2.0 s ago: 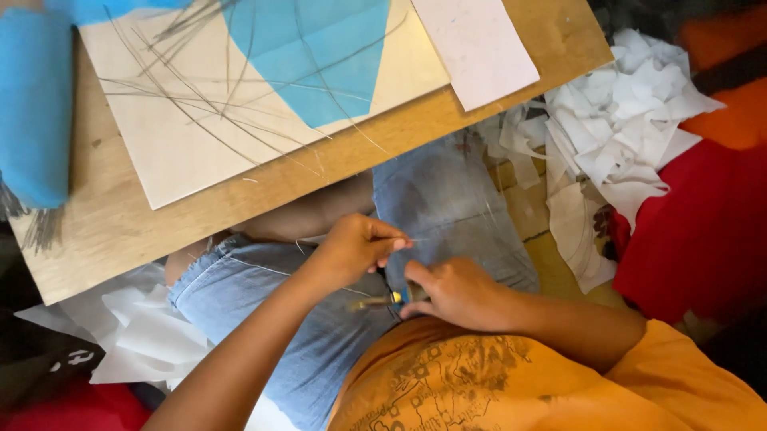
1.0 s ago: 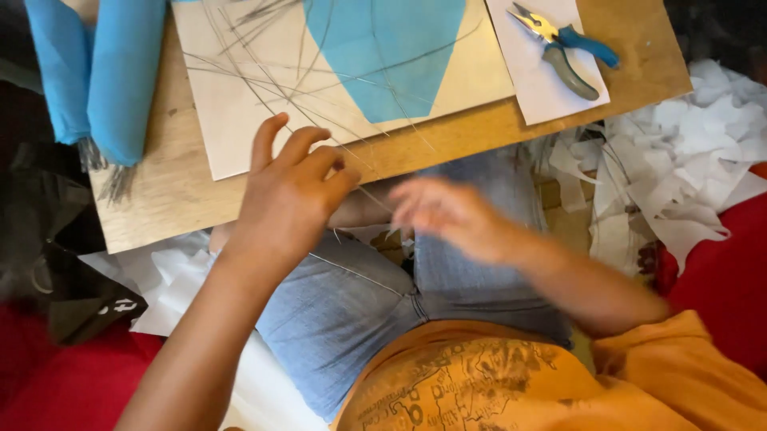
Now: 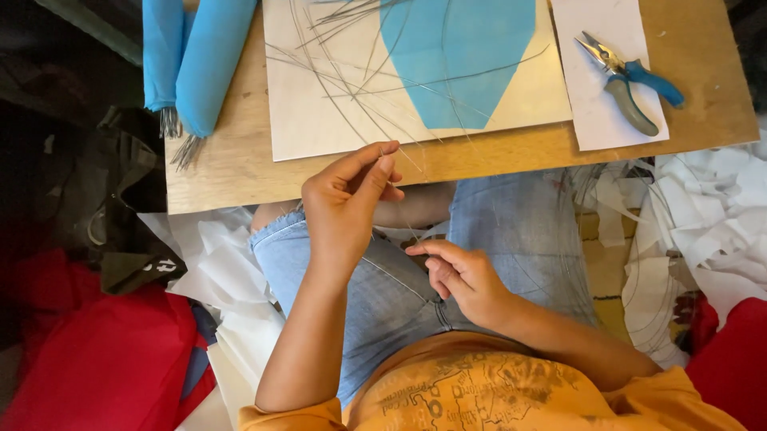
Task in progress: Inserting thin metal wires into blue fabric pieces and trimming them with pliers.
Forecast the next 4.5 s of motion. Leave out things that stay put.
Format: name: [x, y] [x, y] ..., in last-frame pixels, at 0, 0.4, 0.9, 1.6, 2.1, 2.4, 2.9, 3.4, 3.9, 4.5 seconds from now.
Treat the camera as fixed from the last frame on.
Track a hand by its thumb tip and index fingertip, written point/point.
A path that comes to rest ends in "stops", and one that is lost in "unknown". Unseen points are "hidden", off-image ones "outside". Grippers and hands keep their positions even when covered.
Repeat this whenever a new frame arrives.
long thin metal wire: [405, 223] [403, 216] [409, 217] [427, 231] [434, 231] [413, 221] [431, 220] [425, 223] [435, 229] [440, 223]
left hand: [389, 159]/[394, 144] [379, 154]/[388, 146] [376, 158]/[381, 144] [420, 205]/[411, 179] [431, 214]/[422, 184] [381, 176]/[367, 150] [408, 196]/[394, 182] [401, 192]/[388, 171] [418, 202]/[404, 179] [436, 210]/[426, 190]
right hand: [432, 261]/[412, 253] [431, 259]/[410, 249] [436, 257]/[414, 250] [440, 250]/[419, 247] [442, 249]/[420, 242] [448, 259]/[427, 256] [461, 245]/[442, 242] [458, 259]/[441, 259] [464, 262]/[446, 260] [458, 243]/[440, 224]

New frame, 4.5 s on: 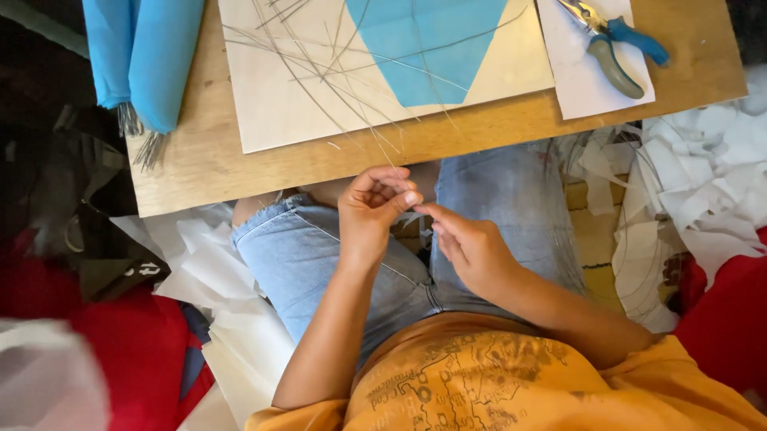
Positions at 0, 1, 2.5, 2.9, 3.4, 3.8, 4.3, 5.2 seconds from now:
long thin metal wire: [419, 206] [401, 194] [388, 182] [502, 147] [501, 148] [505, 150] [502, 147] [430, 167]
short thin metal wire: hidden hidden [272, 53] outside [233, 30] [270, 80] [305, 76] [398, 124]
left hand: [414, 193]/[402, 172] [340, 143]/[335, 129] [324, 129]/[321, 114] [238, 28]/[230, 14] [234, 48]/[233, 40] [232, 29]/[228, 12] [285, 76]/[286, 73] [416, 143]/[414, 139]
right hand: [438, 226]/[419, 207] [466, 249]/[451, 262] [439, 224]/[417, 225] [515, 181]/[487, 171] [515, 184]/[488, 178] [519, 189]/[495, 182] [514, 187]/[491, 180] [456, 163]/[439, 161]

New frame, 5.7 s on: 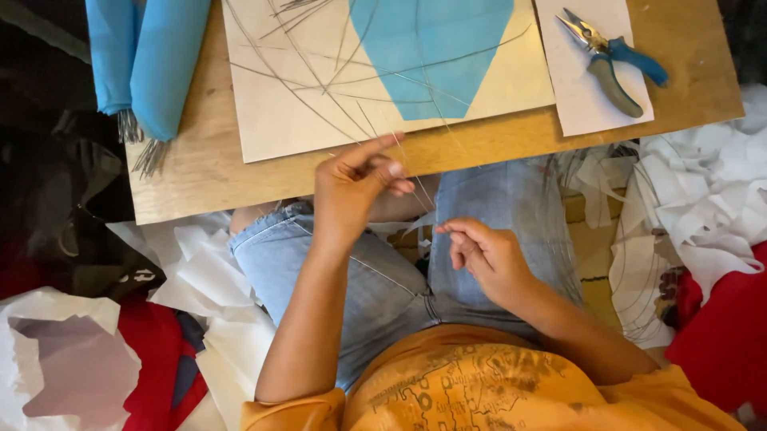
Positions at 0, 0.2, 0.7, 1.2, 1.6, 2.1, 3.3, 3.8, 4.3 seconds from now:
long thin metal wire: [429, 206] [429, 212] [417, 229] [418, 235] [423, 239] [429, 246] [434, 214] [445, 217] [454, 226]
short thin metal wire: [410, 182] [414, 196] [407, 214] [415, 232] [420, 237] [428, 246] [433, 214] [444, 217] [454, 226]
left hand: [397, 165]/[395, 134] [403, 174]/[407, 152] [388, 179]/[393, 170] [392, 189]/[397, 178] [395, 191]/[401, 183] [404, 197]/[409, 189] [433, 213]/[438, 209] [443, 211]/[445, 210] [447, 202]/[447, 191]
right hand: [455, 233]/[441, 230] [453, 233]/[437, 228] [451, 251]/[433, 249] [453, 256]/[432, 257] [453, 257]/[438, 264] [446, 251]/[441, 232] [429, 200]/[432, 202] [437, 191]/[439, 199] [426, 174]/[422, 170]

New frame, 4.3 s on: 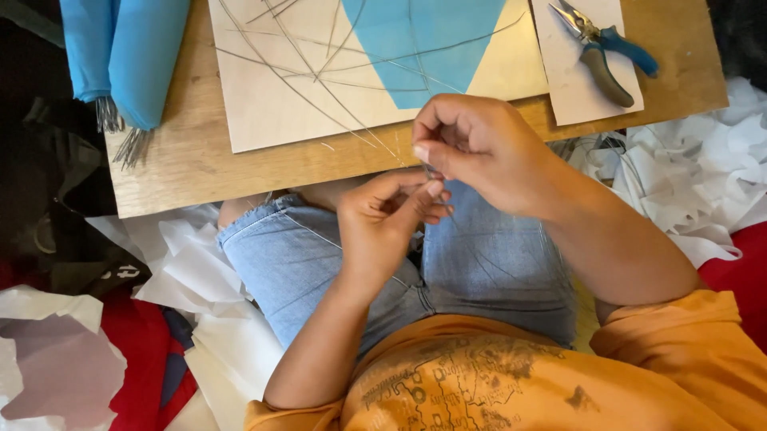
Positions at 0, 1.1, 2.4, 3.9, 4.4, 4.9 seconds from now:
long thin metal wire: [447, 210] [431, 175] [426, 194] [447, 207] [452, 245] [439, 255]
short thin metal wire: [447, 210] [426, 161] [384, 140] [357, 165] [386, 252] [422, 256]
left hand: [439, 185]/[439, 174] [435, 214]/[430, 201] [409, 166]/[406, 167] [415, 196]/[411, 192] [475, 307]/[462, 302] [435, 268]/[429, 269]
right hand: [417, 156]/[413, 152] [438, 190]/[433, 176] [440, 206]/[433, 200] [458, 216]/[457, 214] [481, 238]/[470, 241] [459, 260]/[453, 258]

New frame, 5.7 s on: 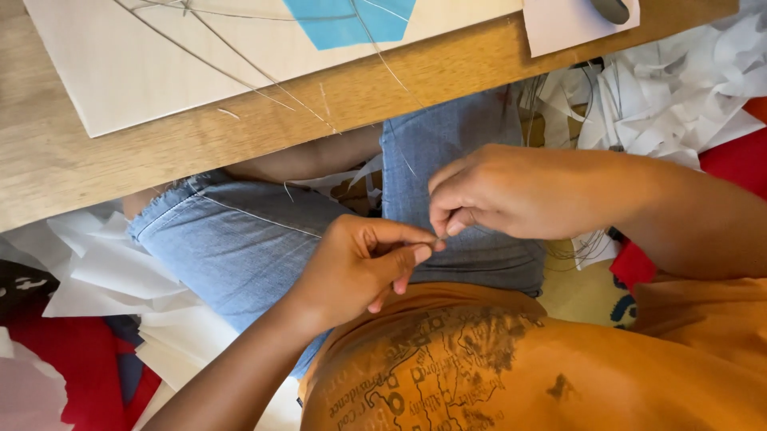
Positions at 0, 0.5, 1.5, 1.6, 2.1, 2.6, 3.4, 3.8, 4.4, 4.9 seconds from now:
blue and grey needle-nose pliers: [609, 7] [565, 113] [508, 250] [491, 248] [463, 239] [460, 241] [447, 228] [459, 214] [476, 277] [627, 293]
long thin metal wire: [441, 239] [492, 218] [483, 196] [488, 192] [492, 202] [488, 195] [488, 185] [497, 173] [524, 219] [581, 202]
short thin metal wire: [425, 244] [434, 251] [436, 222] [436, 222] [443, 231] [440, 229] [422, 218] [396, 199] [217, 11] outside
left hand: [425, 254]/[441, 252] [426, 260]/[445, 256] [425, 236]/[440, 233] [416, 240]/[433, 224] [421, 249]/[438, 233] [420, 245]/[434, 230] [407, 230]/[424, 219] [383, 198]/[410, 187] [438, 67]/[477, 39] [554, 193]/[577, 190]
right hand: [459, 230]/[459, 241] outside [537, 278]/[515, 266] [510, 273]/[489, 259] [480, 267]/[468, 252] [468, 260]/[479, 254] [433, 246]/[441, 234] [440, 228]/[449, 229] [458, 282]/[464, 264] [629, 316]/[610, 280]

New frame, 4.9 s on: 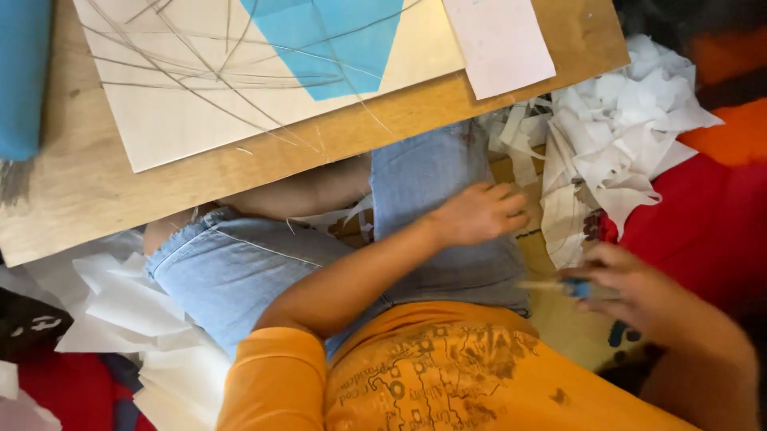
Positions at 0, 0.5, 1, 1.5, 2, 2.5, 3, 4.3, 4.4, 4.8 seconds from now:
blue and grey needle-nose pliers: [572, 287] [551, 143] outside outside stops
long thin metal wire: [527, 221] [506, 223] hidden hidden hidden hidden hidden [281, 140] [275, 137] [284, 133]
left hand: [505, 217]/[522, 212] [505, 209]/[514, 201] [414, 254]/[389, 250] [438, 280]/[415, 280] [374, 259]/[347, 255] [423, 266]/[394, 263] [433, 290]/[406, 281] [205, 69]/[198, 20] [205, 70]/[211, 37] [204, 53]/[195, 33]

